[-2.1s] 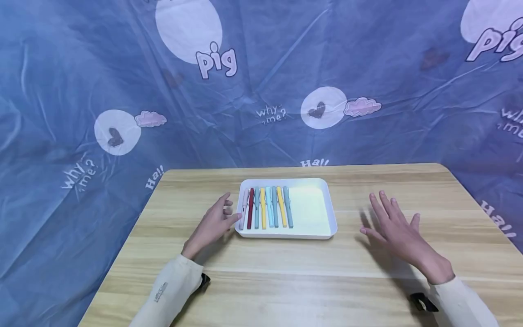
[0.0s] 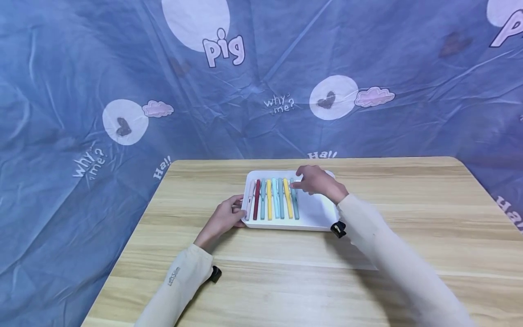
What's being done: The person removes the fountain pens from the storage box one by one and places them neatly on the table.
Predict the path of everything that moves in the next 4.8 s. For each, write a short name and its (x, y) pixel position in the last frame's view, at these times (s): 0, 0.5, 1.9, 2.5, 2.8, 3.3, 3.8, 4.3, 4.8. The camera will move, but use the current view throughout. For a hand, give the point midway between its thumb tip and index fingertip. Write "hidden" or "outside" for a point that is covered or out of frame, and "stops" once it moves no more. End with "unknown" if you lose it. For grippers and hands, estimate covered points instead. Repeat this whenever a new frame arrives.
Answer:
gray-blue fountain pen: (294, 199) (294, 199) (299, 198) (300, 198) (299, 196) (298, 188) (299, 181) (313, 177) (326, 176)
right hand: (300, 181) (299, 197) (302, 197) (303, 196) (302, 195) (301, 190) (304, 182) (317, 177) (330, 176)

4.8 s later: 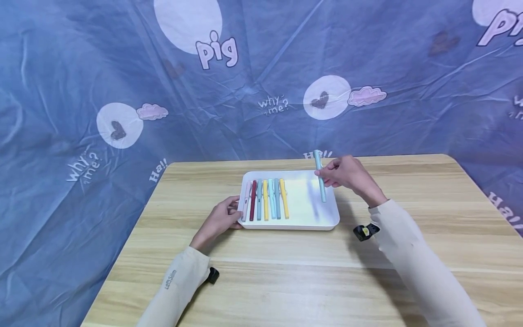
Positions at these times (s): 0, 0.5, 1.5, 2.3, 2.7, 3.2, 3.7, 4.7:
gray-blue fountain pen: (320, 175) (333, 176) (348, 194) (347, 204) stops
right hand: (325, 175) (338, 174) (354, 196) (353, 206) stops

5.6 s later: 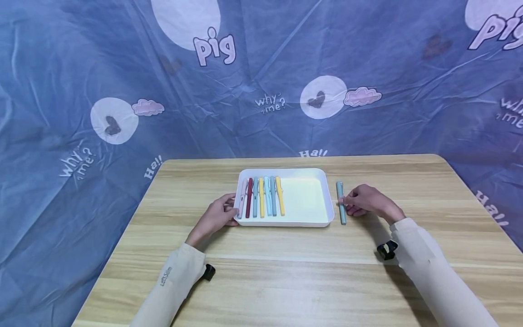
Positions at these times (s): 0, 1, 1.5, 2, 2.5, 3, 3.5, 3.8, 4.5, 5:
right hand: (349, 206) (353, 188) (355, 178) (350, 172) (338, 170) (322, 170) (307, 174) (300, 178) (288, 190) (286, 189)

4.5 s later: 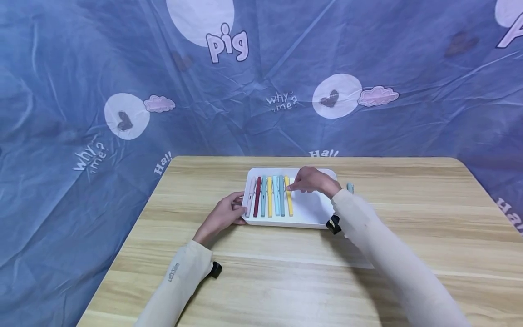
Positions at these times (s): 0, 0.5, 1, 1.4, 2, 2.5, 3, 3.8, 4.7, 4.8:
yellow fountain pen: (289, 196) (289, 196) (289, 196) (289, 196) (291, 195) (292, 194) (293, 192) (301, 182) (332, 181) (336, 181)
right hand: (297, 191) (296, 190) (296, 193) (294, 193) (294, 192) (294, 193) (296, 191) (305, 182) (336, 180) (340, 181)

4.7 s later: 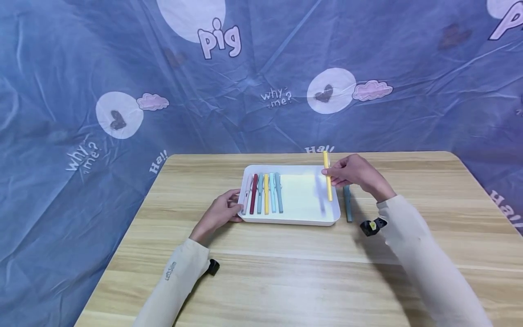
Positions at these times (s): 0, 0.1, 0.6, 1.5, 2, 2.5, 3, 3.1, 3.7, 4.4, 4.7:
yellow fountain pen: (328, 176) (331, 177) (345, 181) (355, 192) (357, 197) (357, 199) (355, 200) (355, 200) (354, 199) (348, 193) (348, 193)
right hand: (331, 175) (335, 177) (349, 181) (360, 191) (361, 197) (360, 200) (360, 201) (361, 202) (360, 202) (367, 192) (367, 181)

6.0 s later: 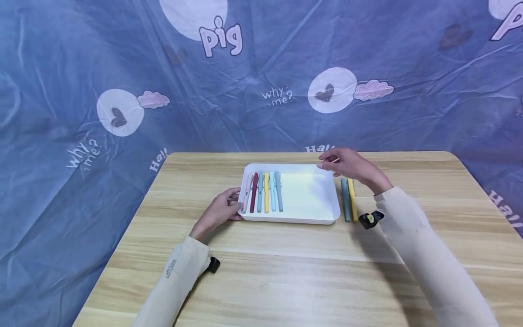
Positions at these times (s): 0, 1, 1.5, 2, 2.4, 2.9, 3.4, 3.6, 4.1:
right hand: (325, 162) (289, 174) (283, 181) (284, 186) stops

